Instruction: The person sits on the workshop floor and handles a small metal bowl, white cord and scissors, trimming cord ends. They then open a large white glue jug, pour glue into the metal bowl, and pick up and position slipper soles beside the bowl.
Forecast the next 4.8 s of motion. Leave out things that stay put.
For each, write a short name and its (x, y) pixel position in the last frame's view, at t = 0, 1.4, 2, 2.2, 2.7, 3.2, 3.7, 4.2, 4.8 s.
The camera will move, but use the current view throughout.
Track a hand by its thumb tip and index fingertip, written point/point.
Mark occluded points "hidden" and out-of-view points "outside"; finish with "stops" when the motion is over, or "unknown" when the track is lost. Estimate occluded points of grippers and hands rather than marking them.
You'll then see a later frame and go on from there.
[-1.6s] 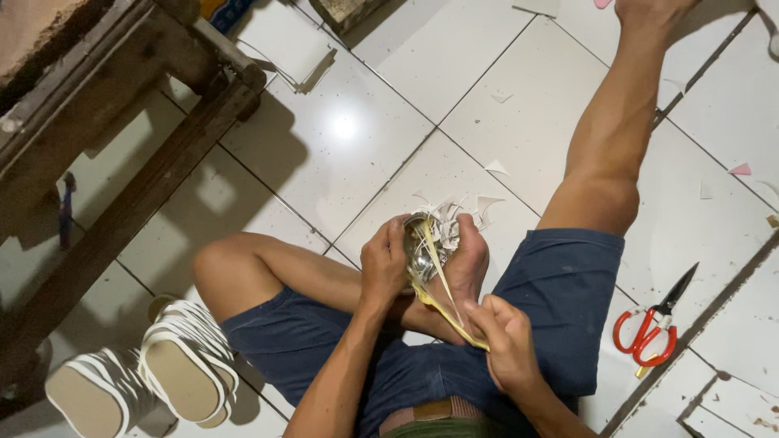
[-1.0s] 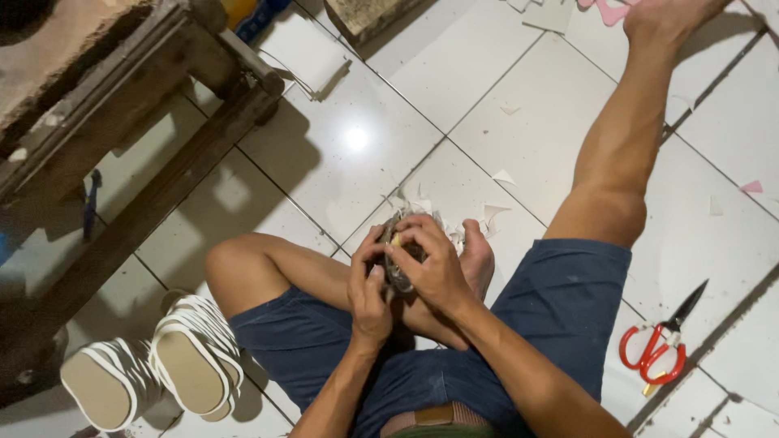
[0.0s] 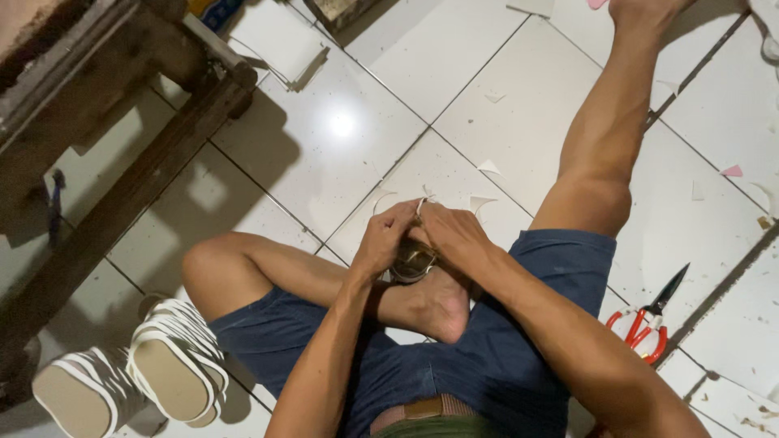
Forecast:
yellow clump of dried glue: (416, 254) (402, 250) (438, 283) (450, 279) (437, 272) (405, 258) (417, 273) (426, 279) (438, 293)
right hand: (412, 233)/(425, 221) (404, 252)/(413, 234) (450, 308)/(452, 311) (439, 314)/(436, 302) (450, 289)/(444, 276) (405, 248)/(417, 229) (415, 261)/(425, 271) (439, 292)/(439, 299) (449, 321)/(453, 326)

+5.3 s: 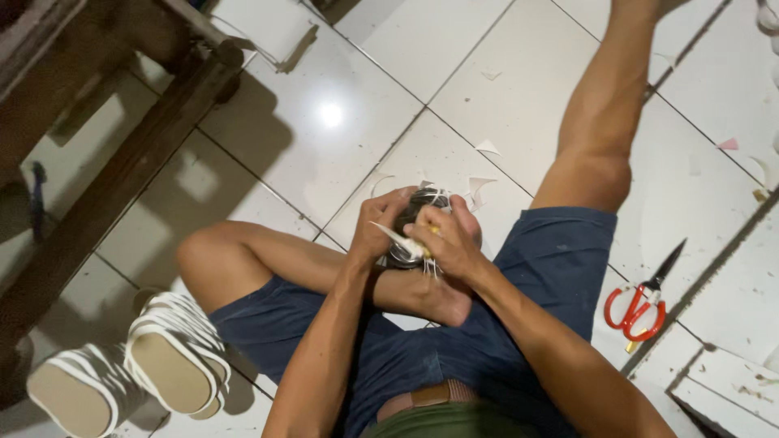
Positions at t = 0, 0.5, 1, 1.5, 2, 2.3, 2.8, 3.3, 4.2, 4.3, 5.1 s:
small metal bowl: (414, 227) (419, 229) (419, 230) (420, 230) (418, 229) (417, 228) (415, 225) (365, 227) (383, 288) (376, 284) (326, 229)
yellow clump of dried glue: (428, 241) (437, 277) (470, 296) (501, 328) (548, 367) (615, 415) (500, 290) (499, 253) (419, 240) (414, 237) (438, 220)
left hand: (406, 195)/(418, 191) (411, 197)/(420, 194) (413, 197)/(423, 194) (413, 198)/(422, 194) (412, 197)/(421, 194) (408, 195)/(420, 194) (396, 190)/(415, 189) (338, 191)/(344, 192) (358, 242)/(364, 241) (349, 244)/(356, 242) (273, 213)/(282, 203)
right hand: (407, 230)/(421, 240) (431, 257)/(433, 266) (465, 275)/(468, 277) (493, 299)/(494, 312) (536, 336)/(538, 341) (607, 330)/(591, 338) (551, 279)/(513, 277) (511, 245)/(504, 238) (407, 250)/(416, 239) (414, 231)/(416, 228) (460, 220)/(455, 225)

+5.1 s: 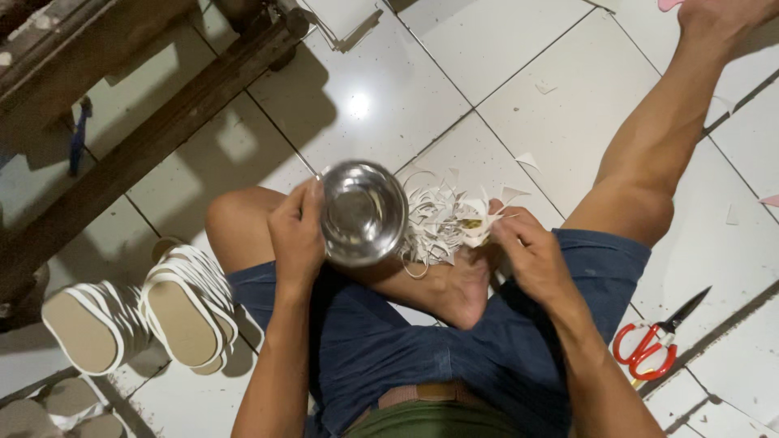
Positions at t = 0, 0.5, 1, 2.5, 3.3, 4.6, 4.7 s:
small metal bowl: (359, 213) (351, 150) stops
yellow clump of dried glue: (472, 224) (469, 232) (452, 251) (434, 260) (439, 236) (553, 251) (548, 251)
left hand: (312, 187)/(321, 179) (308, 139)/(303, 132) (469, 268)/(463, 231) (429, 243)/(434, 236) (422, 236)/(427, 224) (548, 226)/(568, 237) (537, 242)/(560, 237)
right hand: (495, 228)/(488, 232) (483, 238)/(482, 235) (464, 245)/(461, 253) (452, 248)/(450, 236) (441, 257)/(454, 197) (551, 266)/(569, 243) (537, 269)/(557, 246)

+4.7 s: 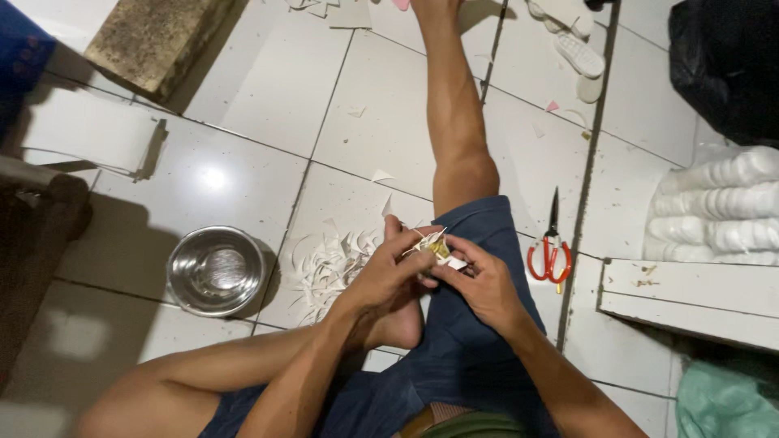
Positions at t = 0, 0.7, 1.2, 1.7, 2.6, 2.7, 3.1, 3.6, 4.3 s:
yellow clump of dried glue: (437, 248) (367, 259) (364, 309) (367, 312) (394, 306) (387, 300) (388, 300) (391, 277) (386, 318)
left hand: (424, 250)/(438, 232) (366, 275)/(358, 240) (375, 320)/(367, 308) (358, 320)/(367, 305) (329, 296)/(334, 296) (319, 296)/(324, 296) (339, 303)/(342, 306) (306, 308)/(275, 292) (394, 335)/(378, 301)
right hand: (439, 267)/(441, 237) (429, 259)/(420, 240) (388, 285)/(382, 286) (387, 289)/(380, 291) (407, 315)/(374, 292) (418, 293)/(382, 284) (391, 297)/(372, 289) (398, 287)/(387, 258) (392, 315)/(372, 289)

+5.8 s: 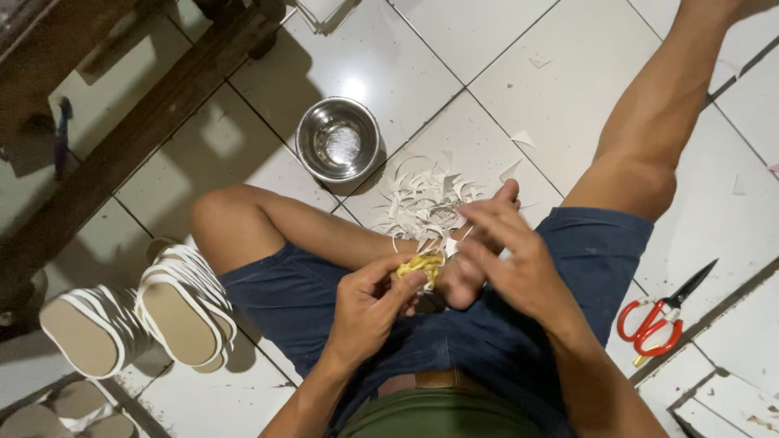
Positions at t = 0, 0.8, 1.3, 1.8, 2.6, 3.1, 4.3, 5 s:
yellow clump of dried glue: (419, 268) (431, 246) (414, 238) (445, 268) hidden hidden (509, 253) outside
left hand: (415, 278)/(421, 265) (433, 264)/(427, 236) (412, 266)/(428, 234) (434, 280)/(437, 258) outside outside/(333, 426) (485, 275)/(495, 262) (509, 351)/(512, 362)
right hand: (468, 252)/(465, 215) (452, 227)/(443, 221) (445, 269)/(438, 236) (463, 255)/(458, 254) outside (594, 393)/(573, 396) (500, 267)/(512, 231) outside/(604, 437)

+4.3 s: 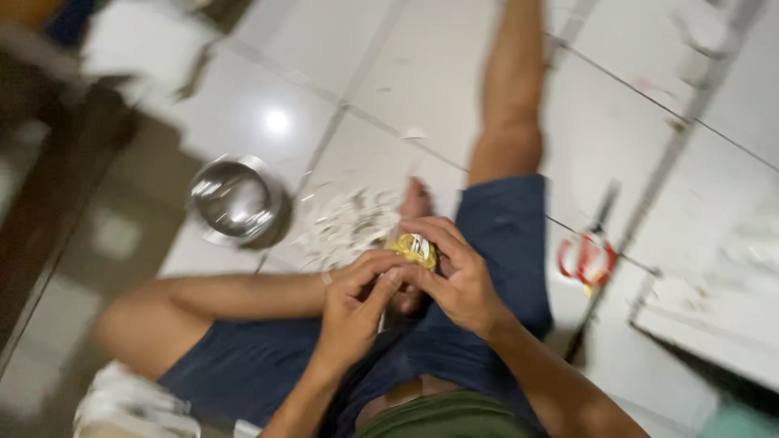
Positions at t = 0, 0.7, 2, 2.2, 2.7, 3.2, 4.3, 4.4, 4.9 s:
yellow clump of dried glue: (415, 251) (556, 403) outside outside outside outside hidden hidden hidden
left hand: (402, 279)/(409, 263) (459, 335)/(468, 342) outside outside outside outside (367, 275)/(363, 267) (363, 285)/(356, 263) (303, 282)/(280, 257)
right hand: (412, 266)/(412, 229) (542, 408)/(561, 381) outside outside outside outside (404, 266)/(400, 238) (389, 258)/(380, 234) (374, 222)/(356, 197)

